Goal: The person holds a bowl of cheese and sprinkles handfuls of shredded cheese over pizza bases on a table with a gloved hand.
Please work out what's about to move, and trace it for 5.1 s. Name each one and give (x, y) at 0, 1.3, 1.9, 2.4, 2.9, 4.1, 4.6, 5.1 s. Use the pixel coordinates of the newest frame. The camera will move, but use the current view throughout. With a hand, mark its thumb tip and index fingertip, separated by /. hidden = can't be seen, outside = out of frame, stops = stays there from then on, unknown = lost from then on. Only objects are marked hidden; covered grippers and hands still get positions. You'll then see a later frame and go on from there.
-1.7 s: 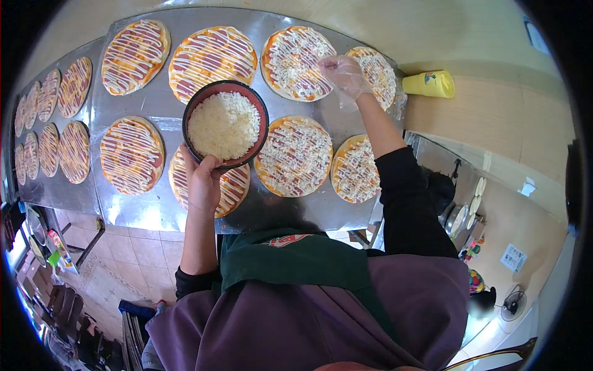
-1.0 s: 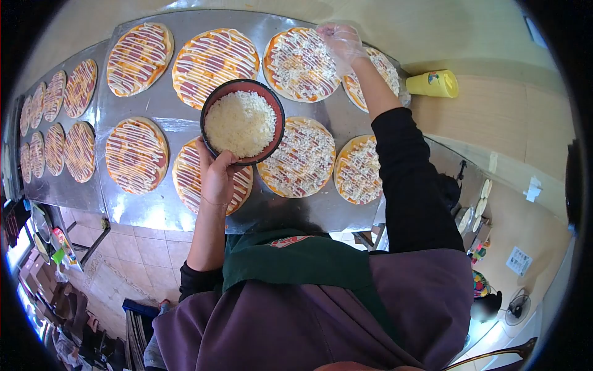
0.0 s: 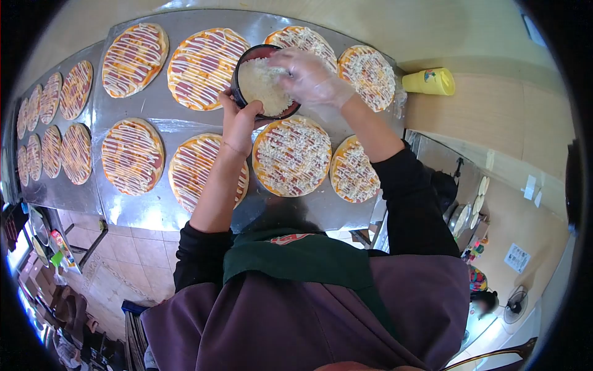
black and red bowl of shredded cheese: (266, 83) (248, 90) (226, 112) (218, 115) (215, 119) (156, 153) (145, 137) (156, 105)
left hand: (259, 103)/(240, 87) (237, 118)/(222, 102) (218, 143)/(203, 122) (210, 150)/(194, 123) (207, 154)/(191, 126) (159, 186)/(141, 168) (139, 168)/(129, 149) (147, 129)/(142, 114)
right hand: (278, 80)/(271, 65) (326, 67)/(325, 59) (330, 83)/(326, 76) (327, 62)/(326, 54) (335, 53)/(333, 47) (246, 51)/(243, 46) (214, 28)/(213, 26) (170, 59)/(171, 52)

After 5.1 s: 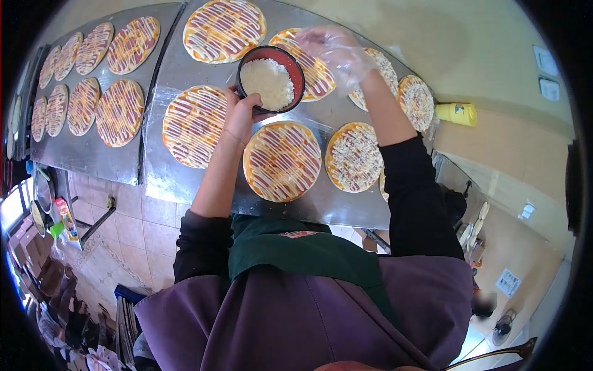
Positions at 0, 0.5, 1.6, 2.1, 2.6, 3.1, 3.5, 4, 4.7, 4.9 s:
black and red bowl of shredded cheese: (271, 80) (287, 81) (238, 98) (224, 125) (222, 125) (226, 116) (233, 100) (268, 80) (273, 81) (257, 82)
left hand: (258, 98)/(246, 84) (273, 97)/(262, 80) (224, 127)/(215, 104) (209, 158)/(197, 129) (208, 155)/(195, 131) (214, 144)/(203, 121) (223, 123)/(211, 110) (256, 100)/(241, 84) (265, 99)/(249, 84) (248, 102)/(231, 89)
right hand: (302, 44)/(298, 38) (284, 98)/(272, 83) (328, 48)/(327, 43) (294, 38)/(287, 33) (278, 69)/(272, 68) (289, 80)/(281, 74) (283, 65)/(279, 59) (263, 107)/(256, 80) (274, 92)/(271, 79) (294, 82)/(293, 68)

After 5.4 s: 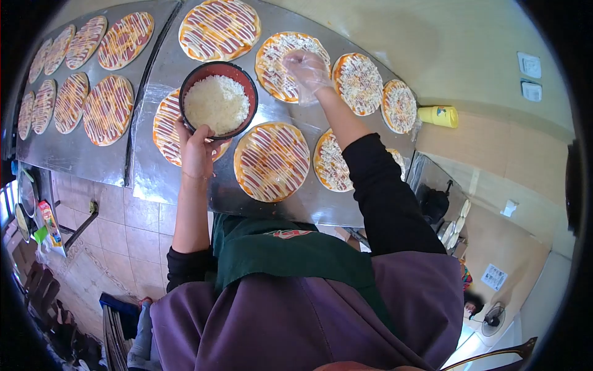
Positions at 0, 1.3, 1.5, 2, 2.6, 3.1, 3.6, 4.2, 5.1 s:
black and red bowl of shredded cheese: (219, 100) (218, 112) (222, 109) (264, 86) (285, 78) (257, 75) (236, 83) (218, 87) (250, 81)
left hand: (209, 130)/(193, 110) (207, 141)/(192, 119) (211, 137)/(196, 116) (254, 105)/(236, 90) (279, 96)/(259, 81) (250, 94)/(232, 82) (226, 110)/(213, 96) (209, 113)/(195, 99) (240, 104)/(223, 88)
right hand: (286, 65)/(286, 62) (315, 69)/(311, 65) (318, 69)/(314, 65) (306, 70)/(304, 60) (283, 98)/(282, 85) (320, 81)/(320, 74) (326, 77)/(327, 71) (312, 90)/(309, 85) (276, 86)/(273, 73)

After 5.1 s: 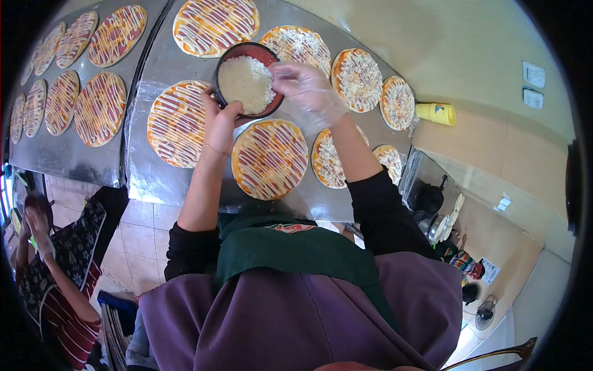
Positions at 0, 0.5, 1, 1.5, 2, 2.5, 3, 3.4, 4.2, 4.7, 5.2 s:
black and red bowl of shredded cheese: (249, 80) (270, 74) (245, 79) (224, 97) (222, 102) (232, 98) (272, 134) (265, 153) (219, 186) (190, 204) (184, 209)
left hand: (239, 104)/(221, 86) (261, 95)/(243, 77) (234, 104)/(218, 88) (213, 128)/(197, 106) (212, 131)/(194, 109) (218, 123)/(206, 106) (250, 155)/(244, 128) (249, 174)/(237, 149) (211, 215)/(196, 192) (190, 234)/(169, 210) (184, 238)/(164, 216)
right hand: (277, 85)/(274, 71) (274, 88)/(273, 77) (331, 54)/(329, 47) (330, 52)/(329, 48) (321, 63)/(320, 58) (308, 66)/(305, 56) (252, 152)/(242, 131) (261, 170)/(254, 154) (301, 168)/(298, 156) (286, 142)/(282, 134) (255, 164)/(244, 162)

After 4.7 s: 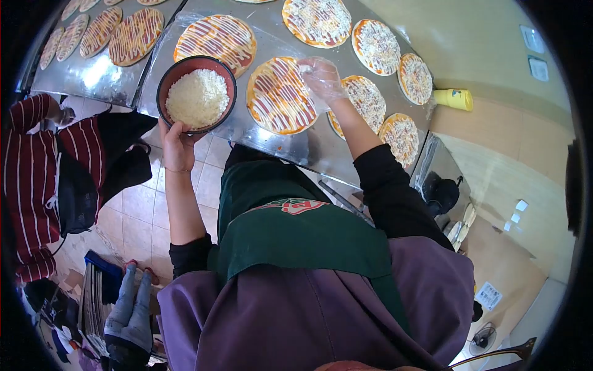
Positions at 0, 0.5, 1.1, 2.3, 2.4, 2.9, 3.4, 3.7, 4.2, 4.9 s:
black and red bowl of shredded cheese: (196, 95) (189, 102) (191, 81) (191, 37) (204, 41) (254, 62) (277, 75) (262, 59) (235, 32) outside
left hand: (186, 124)/(174, 100) (179, 131)/(167, 109) (178, 105)/(174, 88) (165, 53)/(172, 37) (176, 56)/(184, 38) (232, 68)/(234, 51) (256, 80)/(257, 62) (240, 65)/(243, 49) (209, 44)/(214, 29) outside
right hand: (303, 71)/(300, 65) (270, 83)/(260, 81) (287, 118)/(279, 116) (283, 80)/(283, 75) (282, 87)/(283, 83) (249, 73)/(265, 58) (259, 82)/(264, 69) (290, 92)/(295, 84) (322, 100)/(325, 98) (318, 81)/(319, 79)

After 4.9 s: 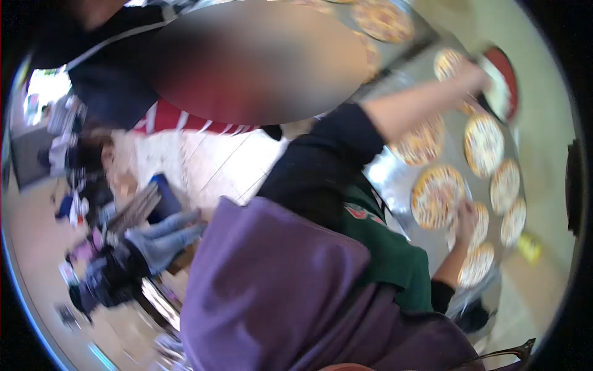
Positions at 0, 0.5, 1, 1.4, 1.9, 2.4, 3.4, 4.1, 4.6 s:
black and red bowl of shredded cheese: (497, 85) (477, 194) (397, 108) (393, 106) (424, 129) (412, 125) (445, 176) (446, 199) (449, 175)
left hand: (485, 91)/(485, 89) (470, 188)/(468, 167) (377, 116)/(375, 91) (370, 115)/(384, 108) (404, 131)/(414, 122) (393, 129)/(401, 120) (432, 173)/(439, 154) (436, 191)/(444, 178) (437, 174)/(442, 156)
right hand: (462, 204)/(462, 200) (455, 220)/(458, 215) (457, 219)/(460, 212) (455, 227)/(459, 220) (464, 205)/(465, 201) (457, 185)/(455, 176) (462, 203)/(462, 198) (433, 196)/(440, 194) (455, 213)/(459, 205)

